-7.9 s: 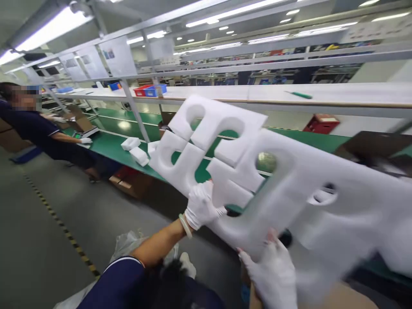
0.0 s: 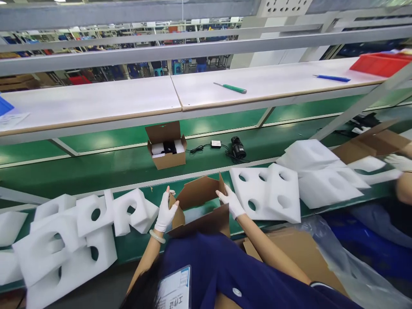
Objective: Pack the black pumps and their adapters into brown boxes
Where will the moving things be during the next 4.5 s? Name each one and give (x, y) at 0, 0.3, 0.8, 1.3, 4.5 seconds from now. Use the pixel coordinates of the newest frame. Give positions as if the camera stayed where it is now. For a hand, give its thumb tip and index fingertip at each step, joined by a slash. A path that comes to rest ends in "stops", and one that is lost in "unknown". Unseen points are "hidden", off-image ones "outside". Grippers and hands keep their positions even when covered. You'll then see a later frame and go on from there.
brown cardboard box: (200, 206) (202, 202) (201, 205) (206, 207) (194, 182)
black pump: (237, 149) (237, 149) (237, 149) (237, 149) (185, 155)
left hand: (175, 202)/(168, 187) (175, 192)/(173, 184) (169, 193)/(172, 186) (189, 199)/(185, 186) (174, 178)/(171, 165)
right hand: (219, 192)/(221, 181) (194, 220)/(192, 213) (190, 206)/(195, 211) unknown

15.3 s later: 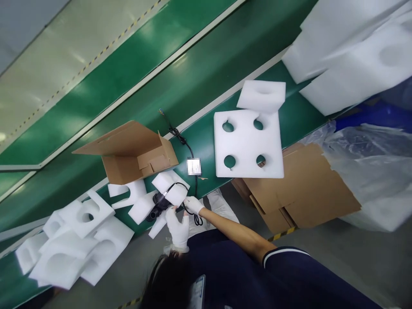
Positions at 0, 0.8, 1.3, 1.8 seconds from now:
black pump: (160, 203) (162, 207) (162, 210) (162, 212)
white foam end cap with slot: (142, 209) (155, 204) (158, 214) (161, 216)
left hand: (183, 208)/(174, 201) (183, 189)/(168, 178) stops
right hand: (181, 198)/(182, 201) (185, 200)/(184, 203) (186, 196)/(186, 187) (185, 185)/(184, 183)

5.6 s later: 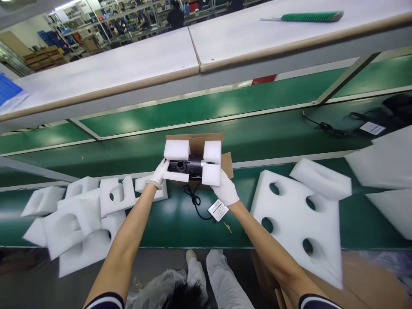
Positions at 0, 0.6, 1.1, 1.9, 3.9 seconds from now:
black adapter with white label and cable: (218, 209) (218, 209) (216, 202) (204, 222) (192, 186)
white foam end cap with slot: (176, 156) (181, 162) stops
left hand: (170, 158)/(172, 155) (181, 175)/(181, 166) (200, 207)/(202, 203) (190, 231)/(208, 203) (189, 183)/(191, 179)
right hand: (214, 181)/(214, 168) (214, 174)/(207, 165) (221, 206)/(218, 199) (210, 177)/(207, 179) (211, 176)/(211, 172)

